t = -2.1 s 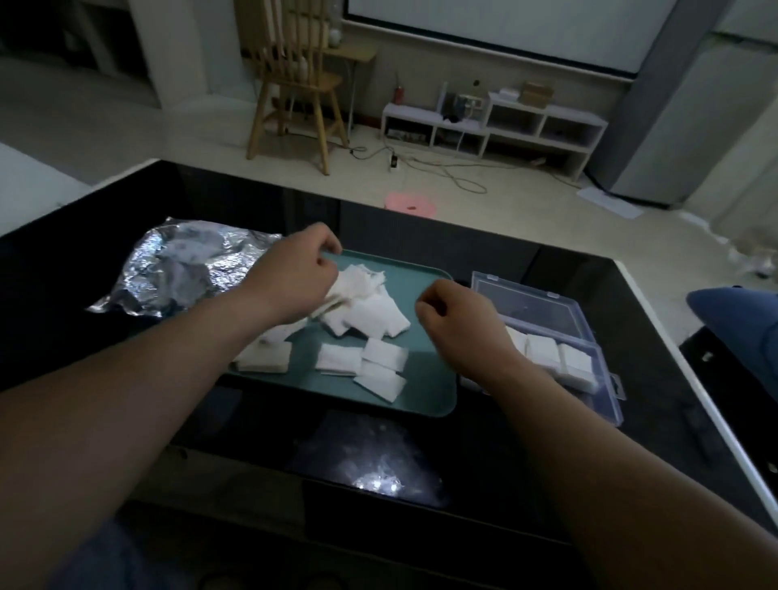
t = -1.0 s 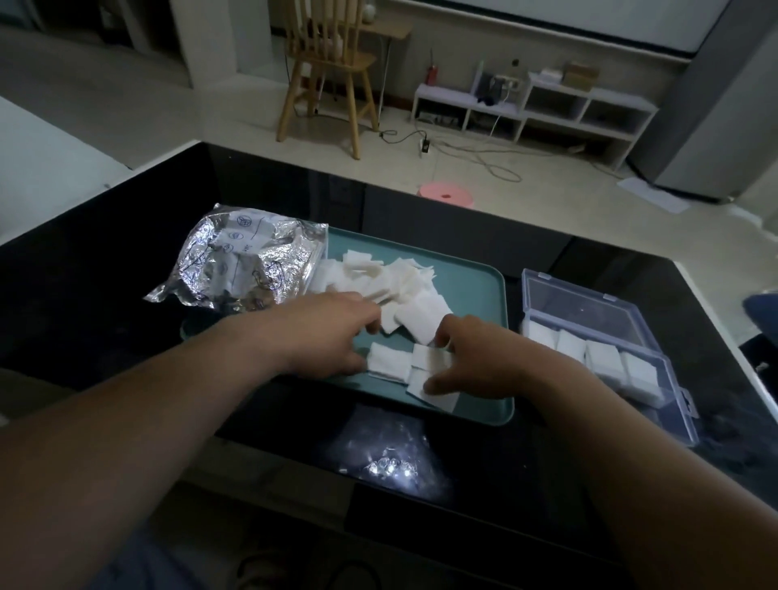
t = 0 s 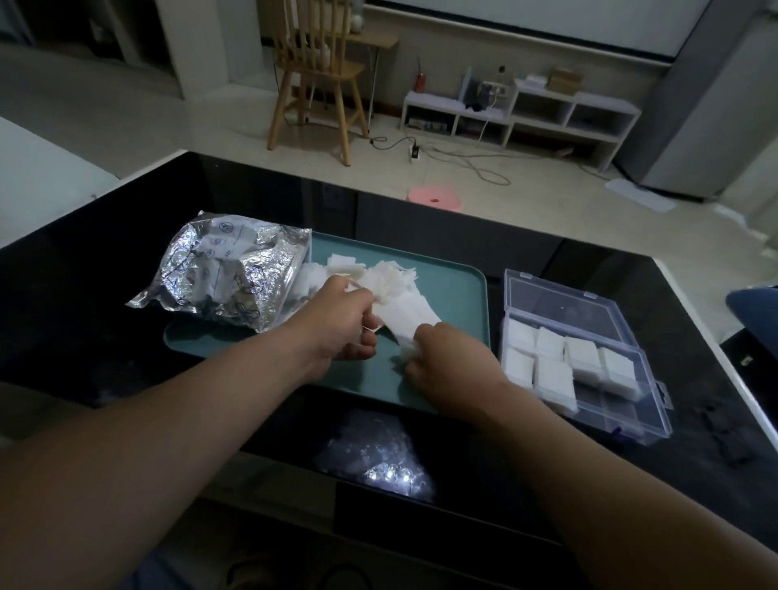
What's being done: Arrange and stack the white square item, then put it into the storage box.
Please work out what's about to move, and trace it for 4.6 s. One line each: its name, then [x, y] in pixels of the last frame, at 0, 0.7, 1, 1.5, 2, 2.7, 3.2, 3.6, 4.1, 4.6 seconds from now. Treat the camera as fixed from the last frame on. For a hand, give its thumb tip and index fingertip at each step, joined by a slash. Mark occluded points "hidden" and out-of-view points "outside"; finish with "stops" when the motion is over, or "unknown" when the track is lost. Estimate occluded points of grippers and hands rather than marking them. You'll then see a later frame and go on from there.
stack of white square pads: [365, 324] [378, 309] [374, 304] [386, 310] [375, 298] [396, 339] [343, 326] [259, 273] [256, 275] [320, 317]
stack of white square pads: [296, 356] [296, 356] [296, 356] [296, 356] [296, 356] [296, 356] [296, 356] [296, 356] [272, 359] [376, 382]
white square pad: [410, 353] [417, 313] [451, 301] [419, 324] [434, 298] hidden hidden hidden hidden hidden
left hand: [367, 305]/[370, 295] [405, 320]/[392, 321] [396, 322]/[384, 319] [413, 335]/[405, 326] [404, 317]/[395, 310] [413, 289]/[427, 302] [351, 276]/[383, 297] [282, 242]/[286, 245] [279, 248]/[280, 251] [344, 291]/[350, 294]
right hand: [410, 355]/[425, 356] [424, 309]/[397, 318] [453, 297]/[452, 303] [426, 318]/[429, 316] [439, 302]/[447, 308] [395, 312]/[409, 306] [329, 351]/[356, 324] [333, 327]/[333, 323] [283, 350]/[276, 322] [375, 343]/[364, 339]

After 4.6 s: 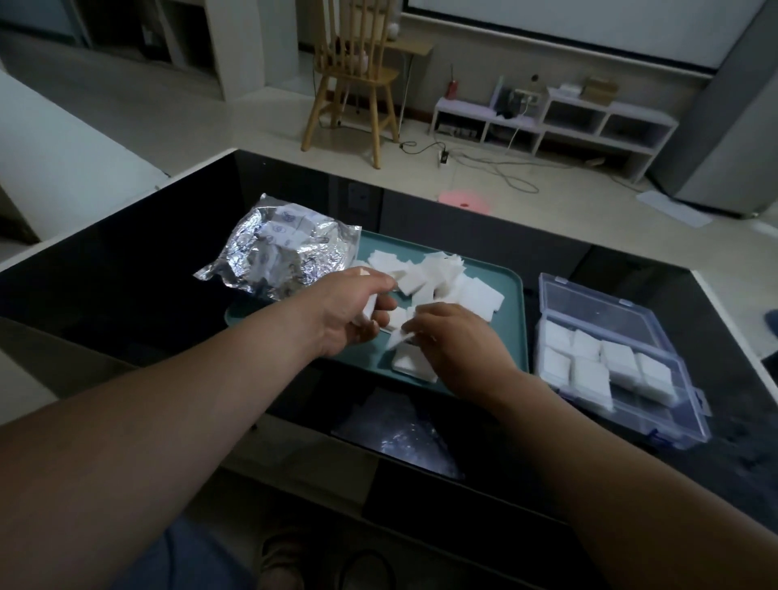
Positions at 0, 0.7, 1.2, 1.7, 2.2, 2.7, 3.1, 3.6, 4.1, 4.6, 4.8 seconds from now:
stack of white square pads: [368, 305] [419, 324] [420, 322] [422, 319] [377, 305] [395, 320] [432, 314] [472, 336] [528, 350] [557, 349] [567, 340]
left hand: [392, 283]/[396, 285] [449, 293]/[451, 305] [439, 293]/[459, 302] [438, 271]/[467, 308] [394, 293]/[396, 284] [414, 304]/[418, 302] [447, 266]/[458, 284] [485, 287]/[517, 315] [534, 298]/[568, 341] [559, 306]/[595, 334] [547, 289]/[589, 315]
right hand: [417, 333]/[406, 330] [430, 314]/[442, 324] [423, 335]/[446, 312] [414, 348]/[441, 320] [446, 336]/[446, 322] [451, 322]/[461, 340] [449, 310]/[453, 316] [469, 363]/[491, 335] [505, 378]/[542, 345] [543, 379]/[566, 347] [577, 327]/[577, 339]

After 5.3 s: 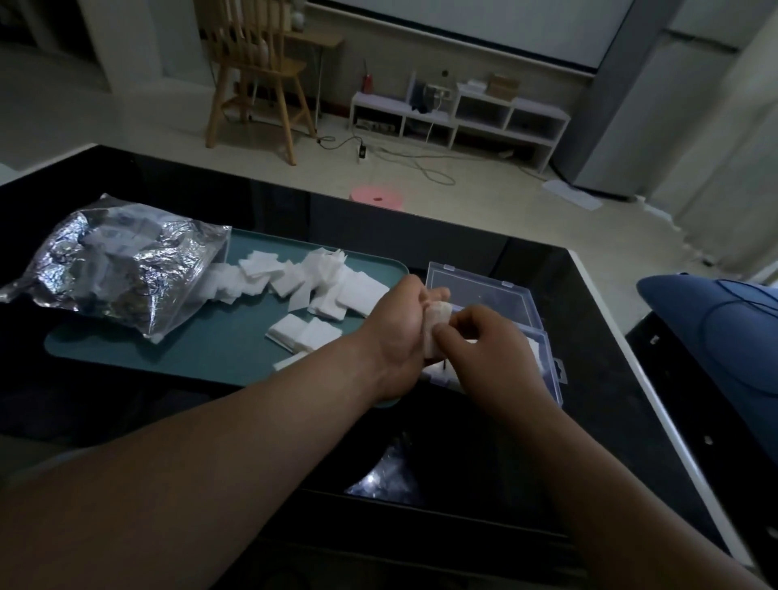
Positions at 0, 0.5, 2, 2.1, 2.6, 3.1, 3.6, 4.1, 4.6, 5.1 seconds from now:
stack of white square pads: [435, 328] [467, 330] [494, 375] stops
stack of white square pads: [289, 361] [289, 361] [289, 361] [289, 361] [299, 372] [306, 364] [309, 330] [310, 313] [303, 314] [275, 308]
left hand: [427, 304]/[447, 303] [467, 323]/[475, 300] [435, 327]/[447, 321] [387, 303]/[403, 300] [300, 363]/[274, 349] [305, 378]/[307, 338] [307, 337]/[302, 323] [301, 316]/[302, 297] [329, 326]/[328, 275] [284, 256]/[330, 286]
right hand: [437, 325]/[440, 334] [480, 329]/[482, 318] [474, 322]/[471, 335] [442, 313]/[442, 329] [326, 330]/[327, 322] [321, 330]/[322, 337] [368, 297]/[357, 302] [348, 302]/[326, 309] [321, 287]/[313, 315] [270, 346]/[294, 307]

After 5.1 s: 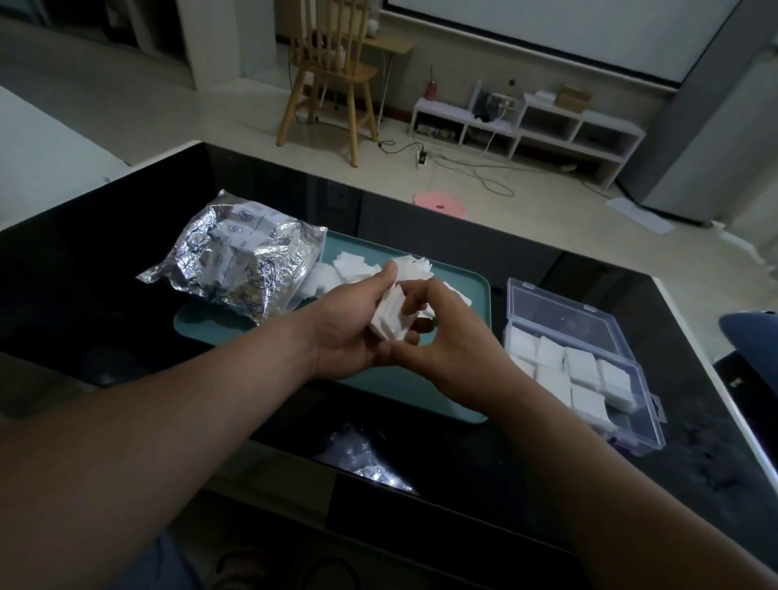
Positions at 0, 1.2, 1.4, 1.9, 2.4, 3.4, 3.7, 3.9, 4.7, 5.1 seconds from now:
stack of white square pads: [393, 314] [350, 308] [360, 309] [380, 325] [389, 323] [457, 340] [493, 353] [514, 355] [621, 358] [664, 386]
thin stack of white square pads: hidden [386, 340] [389, 350] [402, 353] stops
left hand: [399, 264]/[436, 297] [371, 281]/[377, 287] [379, 280]/[384, 291] [418, 289]/[407, 303] [418, 296]/[425, 306] [480, 292]/[501, 320] [508, 292]/[545, 341] [531, 301]/[566, 345] [609, 364]/[616, 357] [635, 366]/[621, 358]
right hand: [383, 349]/[407, 314] [394, 345]/[404, 337] [402, 342]/[412, 335] [397, 308]/[408, 317] [383, 349]/[406, 331] [436, 361]/[469, 334] [469, 376]/[509, 350] [490, 371]/[520, 347] [633, 363]/[638, 373] [675, 390]/[681, 395]

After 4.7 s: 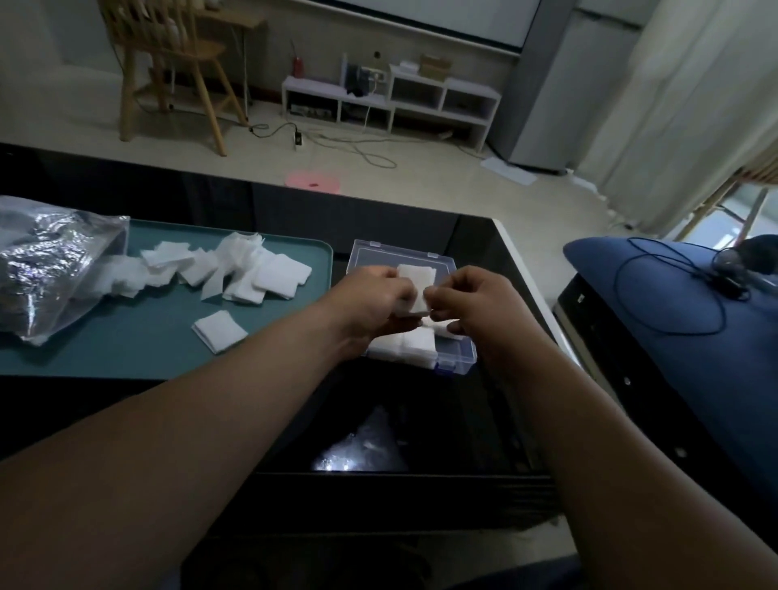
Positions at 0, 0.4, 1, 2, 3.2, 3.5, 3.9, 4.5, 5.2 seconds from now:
stack of white square pads: [416, 288] [464, 307] [445, 340] stops
stack of white square pads: [281, 275] [281, 275] [281, 275] [281, 275] [284, 265] [243, 266] [193, 284] hidden hidden
left hand: [412, 297]/[421, 290] [436, 294]/[431, 290] [428, 338]/[432, 324] [402, 322]/[407, 316] [238, 272]/[231, 260] [241, 238]/[256, 244] [208, 235]/[233, 247] [172, 269]/[165, 266] [165, 287]/[166, 278]
right hand: [428, 291]/[436, 299] [475, 309]/[481, 312] [454, 336]/[460, 329] [434, 304]/[428, 307] [277, 273]/[286, 277] [221, 272]/[227, 264] [184, 304]/[207, 262] [264, 267]/[269, 249] [205, 266]/[202, 247]

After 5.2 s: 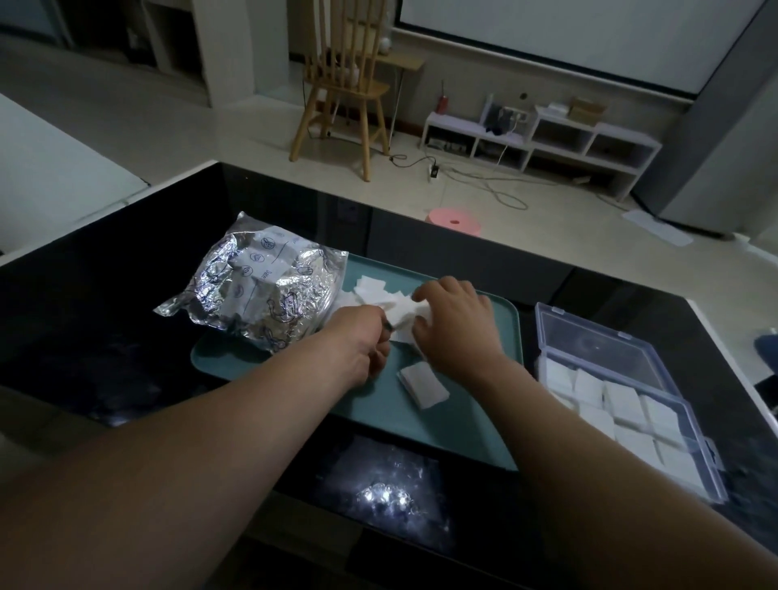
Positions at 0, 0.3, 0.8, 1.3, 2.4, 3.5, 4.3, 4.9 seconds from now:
stack of white square pads: hidden hidden [427, 349] [482, 347] [465, 375] [476, 366] [519, 370] [586, 365]
left hand: [382, 330]/[391, 325] [389, 325]/[392, 321] [444, 297]/[450, 323] [493, 331]/[488, 325] [475, 317]/[502, 352] [473, 343]/[507, 349] [508, 344]/[516, 359] [572, 345]/[571, 365]
right hand: [418, 316]/[415, 295] [407, 317]/[405, 318] [473, 323]/[471, 350] [499, 348]/[514, 377] [453, 410]/[480, 381] [465, 396]/[484, 372] [527, 373]/[519, 391] [577, 376]/[585, 368]

